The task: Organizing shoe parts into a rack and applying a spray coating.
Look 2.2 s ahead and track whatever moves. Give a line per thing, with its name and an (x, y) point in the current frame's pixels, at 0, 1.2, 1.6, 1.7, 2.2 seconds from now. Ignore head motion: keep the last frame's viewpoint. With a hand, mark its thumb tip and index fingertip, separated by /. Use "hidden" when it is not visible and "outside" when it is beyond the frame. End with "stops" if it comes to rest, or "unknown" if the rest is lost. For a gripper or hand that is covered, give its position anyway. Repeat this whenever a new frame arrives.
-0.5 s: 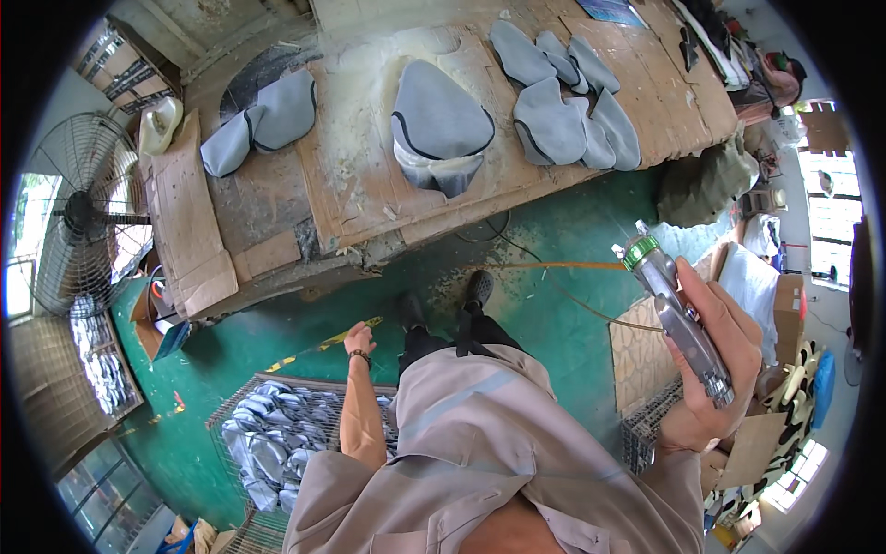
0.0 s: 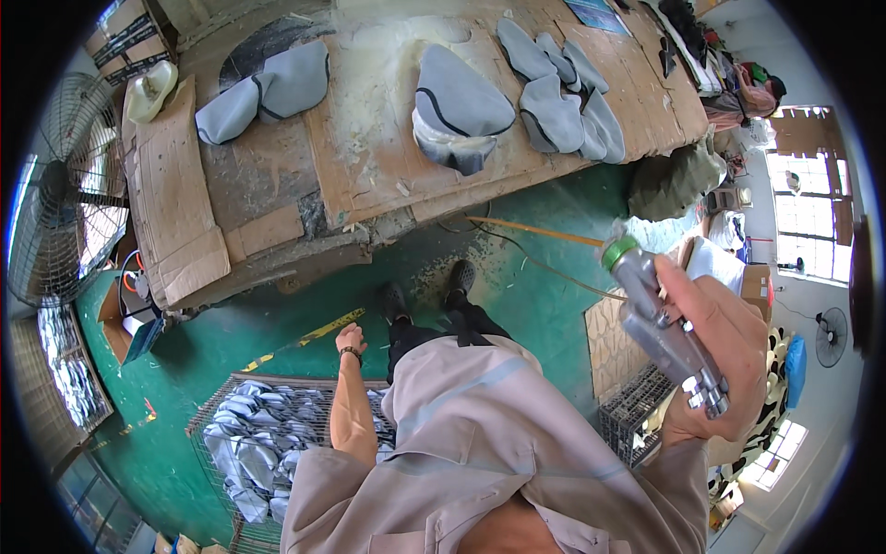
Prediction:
metal spray gun with green collar: (662, 321) (712, 318) (722, 278) (725, 268) (728, 221)
left hand: (359, 327)/(356, 322) (398, 176)/(389, 163) (384, 328)/(379, 326) (390, 354)/(386, 352) (389, 312)/(383, 309)
right hand: (665, 336)/(679, 251) (705, 338)/(718, 291) (720, 297)/(724, 255) (728, 288)/(722, 246) (754, 237)/(713, 201)

